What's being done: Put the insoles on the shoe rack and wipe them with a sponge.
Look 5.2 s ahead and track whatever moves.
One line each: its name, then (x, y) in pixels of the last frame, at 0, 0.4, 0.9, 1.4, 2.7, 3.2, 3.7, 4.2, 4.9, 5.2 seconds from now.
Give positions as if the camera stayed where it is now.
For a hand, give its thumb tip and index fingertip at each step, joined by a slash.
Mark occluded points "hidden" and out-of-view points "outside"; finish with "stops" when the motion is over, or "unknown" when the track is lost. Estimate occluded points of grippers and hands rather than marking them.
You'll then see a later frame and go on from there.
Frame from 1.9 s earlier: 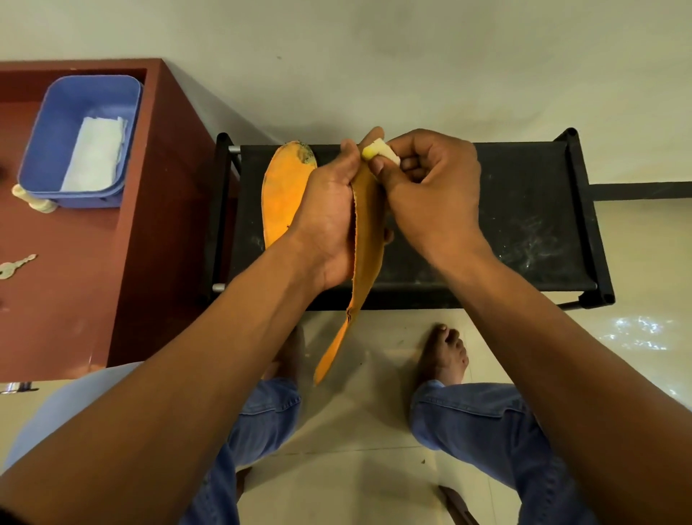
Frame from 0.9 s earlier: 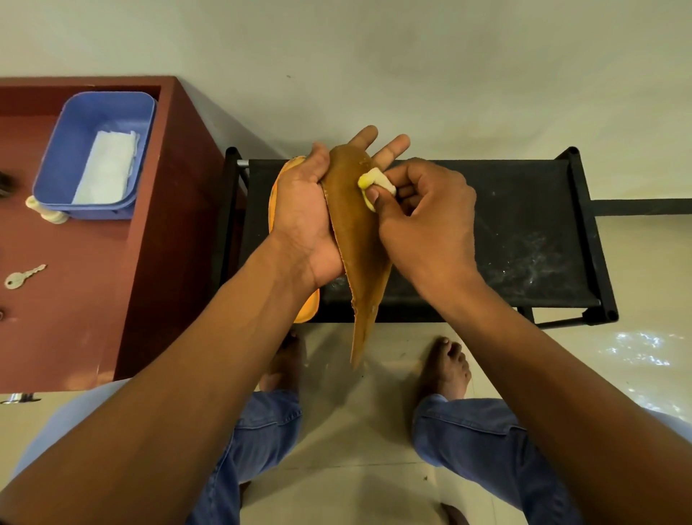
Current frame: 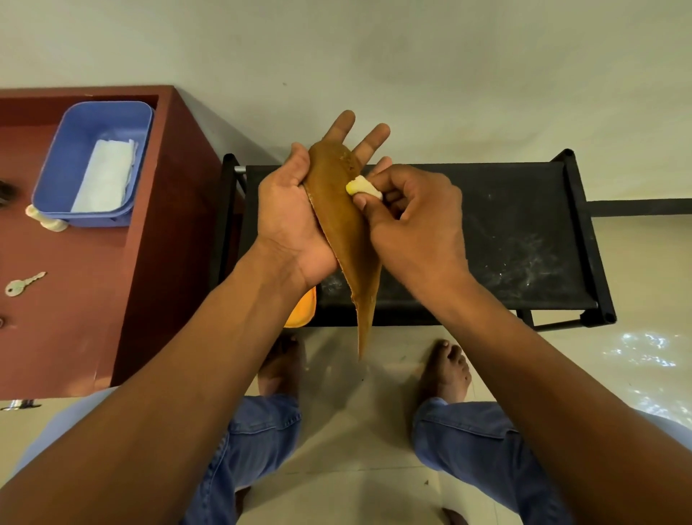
orange insole: (350, 238) (337, 249) (366, 267) (351, 262) (350, 227) (321, 216) (352, 225) (343, 208) (339, 238) (343, 238)
small yellow-white sponge: (362, 188) (329, 208) (353, 183) (339, 198) (366, 182) (336, 210) (364, 189) (380, 175) (360, 196) (365, 199)
left hand: (294, 152)/(350, 135) (282, 149)/(328, 125) (333, 177)/(367, 166) (302, 159)/(338, 148) (293, 148)/(352, 134) (261, 139)/(322, 117) (259, 130)/(350, 150) (311, 129)/(368, 153) (351, 152)/(393, 186) (347, 153)/(397, 184)
right hand: (358, 191)/(361, 186) (324, 215)/(329, 210) (346, 188)/(349, 188) (333, 204)/(339, 203) (362, 185)/(364, 181) (331, 212)/(331, 203) (365, 186)/(362, 188) (385, 171)/(378, 172) (361, 211)/(357, 186) (361, 204)/(359, 192)

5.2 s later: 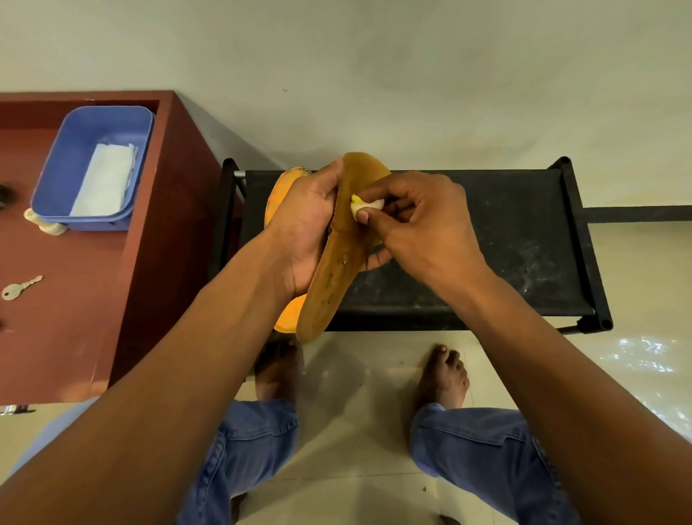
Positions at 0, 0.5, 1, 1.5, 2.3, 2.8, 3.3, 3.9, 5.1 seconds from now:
orange insole: (343, 245) (342, 248) (331, 248) (357, 244) (356, 243) (355, 237) (343, 234) (356, 235) (369, 251)
small yellow-white sponge: (364, 206) (349, 226) (329, 232) (376, 200) (373, 204) (374, 216) (359, 224) (391, 205) (390, 220)
left hand: (348, 160)/(396, 191) (341, 168)/(383, 202) (309, 165)/(358, 188) (344, 173)/(398, 199) (345, 174)/(396, 200) (330, 174)/(386, 198) (316, 162)/(366, 191) (327, 172)/(370, 191) (367, 228)/(359, 215)
right hand: (361, 211)/(359, 199) (342, 223)/(345, 216) (324, 235)/(324, 226) (370, 196)/(369, 189) (366, 196)/(368, 194) (369, 213)/(374, 212) (355, 226)/(354, 220) (390, 201)/(392, 197) (386, 213)/(392, 208)

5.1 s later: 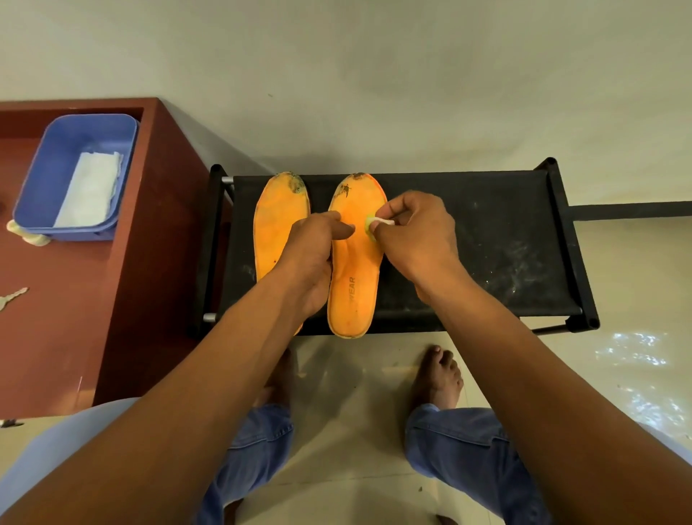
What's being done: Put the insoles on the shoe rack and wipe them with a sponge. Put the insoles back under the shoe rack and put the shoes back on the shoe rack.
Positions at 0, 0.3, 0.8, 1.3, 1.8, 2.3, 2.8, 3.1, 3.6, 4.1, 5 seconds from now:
orange insole: (276, 236) (276, 236) (276, 236) (276, 236) (276, 236) (276, 236) (276, 236) (276, 236) (276, 236) (271, 263) (286, 275)
small yellow-white sponge: (376, 224) (375, 237) (372, 253) (310, 223) (83, 259) (56, 306) (80, 308) stops
left hand: (354, 232)/(346, 219) (369, 242)/(346, 234) (361, 239)/(353, 229) (256, 172)/(271, 158) (20, 312)/(27, 282) (48, 404)/(25, 371) (58, 399)/(30, 362) (81, 320)/(73, 303) (296, 275)/(272, 254) (317, 271)/(278, 235) (321, 266)/(274, 242)
right hand: (372, 217)/(378, 211) (375, 241)/(373, 229) (374, 251)/(372, 236) (300, 224)/(308, 208) (53, 269)/(59, 253) (20, 312)/(33, 295) (51, 312)/(52, 289) (105, 287)/(102, 255) (329, 272)/(341, 235) (316, 271)/(366, 236) (336, 270)/(380, 226)

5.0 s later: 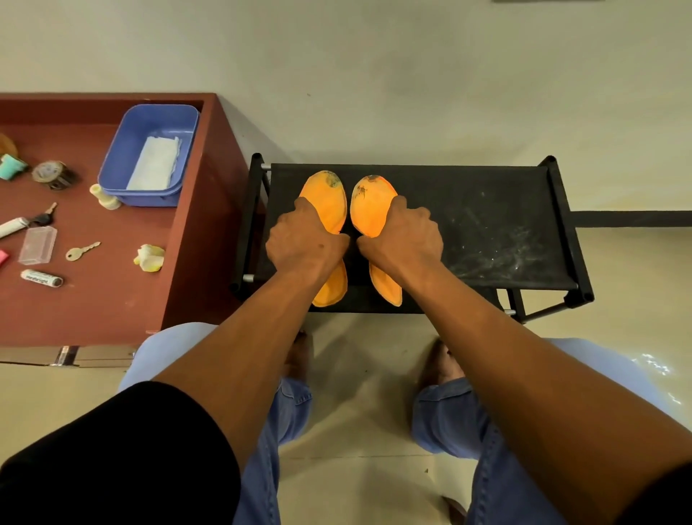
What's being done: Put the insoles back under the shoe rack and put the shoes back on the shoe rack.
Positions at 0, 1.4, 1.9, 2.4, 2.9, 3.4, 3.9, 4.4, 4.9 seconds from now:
orange insole: (377, 233) (386, 337) (384, 296) (382, 293) (378, 291) (376, 287) (376, 293) stops
orange insole: (325, 225) (330, 336) (338, 295) (346, 292) (353, 290) (344, 296) (339, 298) stops
left hand: (346, 236)/(306, 215) (347, 370)/(320, 350) (349, 307)/(331, 300) (357, 272)/(340, 271) (352, 290)/(343, 291) (346, 340)/(333, 328) (41, 387)/(53, 384) outside (140, 492)/(141, 496)
right hand: (360, 240)/(398, 205) (370, 361)/(401, 343) (376, 308)/(396, 294) (377, 281)/(389, 279) (373, 291)/(390, 277) (375, 315)/(382, 318) (104, 309)/(135, 328) outside (142, 480)/(146, 465)

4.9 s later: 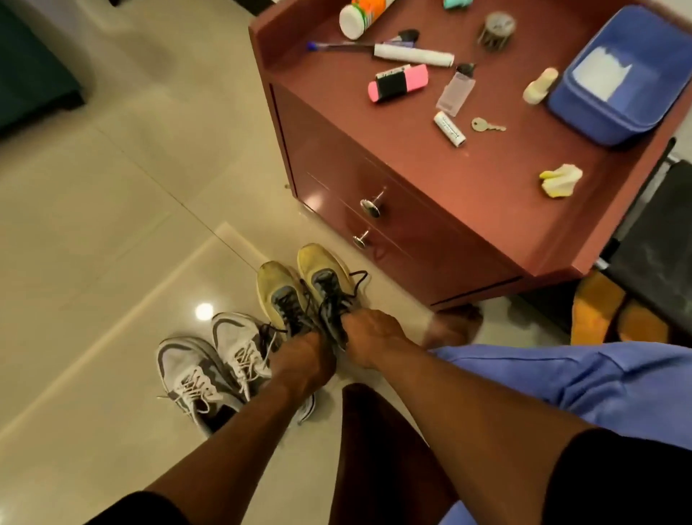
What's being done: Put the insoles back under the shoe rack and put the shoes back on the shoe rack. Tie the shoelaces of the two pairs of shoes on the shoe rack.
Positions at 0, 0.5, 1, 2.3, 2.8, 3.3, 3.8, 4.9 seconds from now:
yellow and grey sneaker: (290, 312) (289, 313) (290, 308) hidden outside outside outside outside
yellow and grey sneaker: (331, 292) (332, 297) (331, 288) hidden outside outside outside outside
black shoelace: (335, 294) (335, 294) (335, 294) outside outside outside outside outside
left hand: (335, 346)/(325, 347) (344, 366)/(315, 342) (334, 332)/(326, 337) unknown
right hand: (348, 342)/(346, 329) (356, 357)/(349, 337) (349, 324)/(344, 316) unknown

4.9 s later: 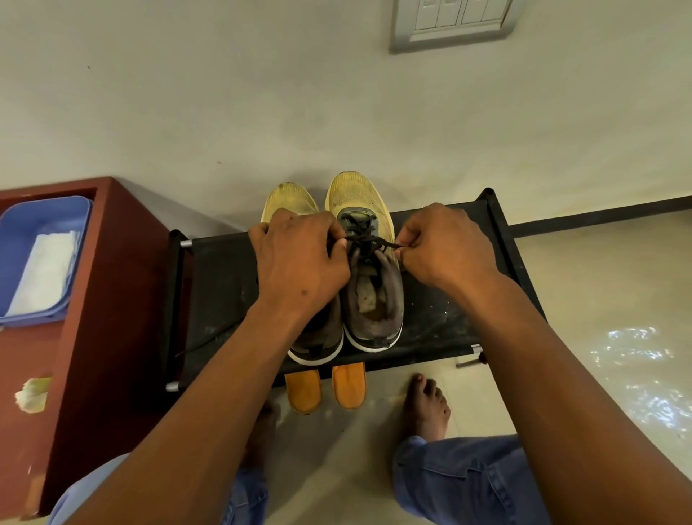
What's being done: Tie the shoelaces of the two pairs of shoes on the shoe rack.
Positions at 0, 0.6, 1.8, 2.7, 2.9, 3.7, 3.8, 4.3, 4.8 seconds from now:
black shoelace: (369, 241) (353, 237) (363, 240) (365, 243) stops
left hand: (343, 237)/(341, 236) (335, 247)/(335, 239) (346, 240)/(353, 219) (343, 235)/(349, 238) (338, 238)/(341, 239) (358, 245)/(357, 237) (359, 245)/(357, 238) (336, 241)/(340, 245) (348, 236)/(340, 253)
right hand: (400, 248)/(398, 244) (365, 229)/(352, 208) (389, 240)/(373, 233) (386, 245)/(384, 244) (387, 246)/(384, 244) (374, 263)/(373, 249) (371, 263)/(372, 249) (384, 260)/(389, 259) (383, 242)/(395, 256)

